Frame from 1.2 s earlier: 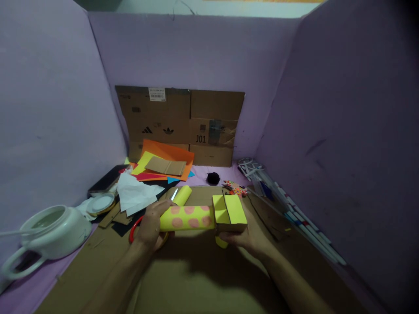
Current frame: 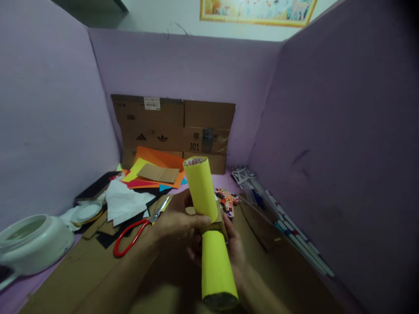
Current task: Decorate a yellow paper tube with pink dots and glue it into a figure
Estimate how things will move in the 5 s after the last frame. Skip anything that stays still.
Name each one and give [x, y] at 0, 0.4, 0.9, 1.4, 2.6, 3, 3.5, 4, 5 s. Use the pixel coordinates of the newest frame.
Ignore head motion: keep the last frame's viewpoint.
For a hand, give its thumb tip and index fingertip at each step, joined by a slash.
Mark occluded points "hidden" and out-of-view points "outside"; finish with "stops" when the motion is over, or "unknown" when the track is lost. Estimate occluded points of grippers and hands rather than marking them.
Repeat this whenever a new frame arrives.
yellow tube and cardboard figure with pink dots: [211, 225] [210, 227] [210, 229] [211, 219] [204, 220] [204, 220] [204, 220] [204, 220] [210, 212]
left hand: [213, 222]/[211, 201] [214, 225]/[209, 204] [215, 228]/[213, 207] [179, 207]/[175, 159] [178, 188]/[175, 200] [176, 190]/[172, 201] [177, 190]/[170, 203] [175, 191]/[172, 204] [148, 169]/[164, 169]
right hand: [219, 212]/[201, 220] [222, 217]/[200, 222] [224, 220]/[200, 225] [228, 217]/[212, 210] [216, 236]/[211, 204] [217, 236]/[207, 206] [215, 237]/[206, 210] [215, 241]/[208, 213] [222, 227]/[220, 214]

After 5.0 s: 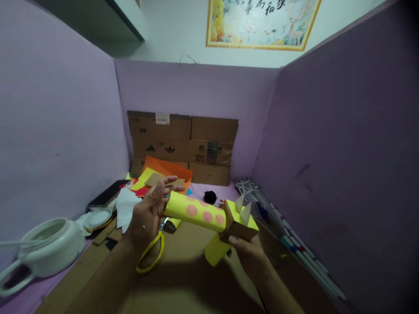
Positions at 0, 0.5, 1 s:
yellow tube and cardboard figure with pink dots: [217, 221] [210, 224] [207, 224]
left hand: [164, 179]/[175, 180] [161, 212]/[168, 203] [168, 219]/[171, 205]
right hand: [228, 237]/[226, 224] [218, 241]/[227, 209] [218, 241]/[220, 219]

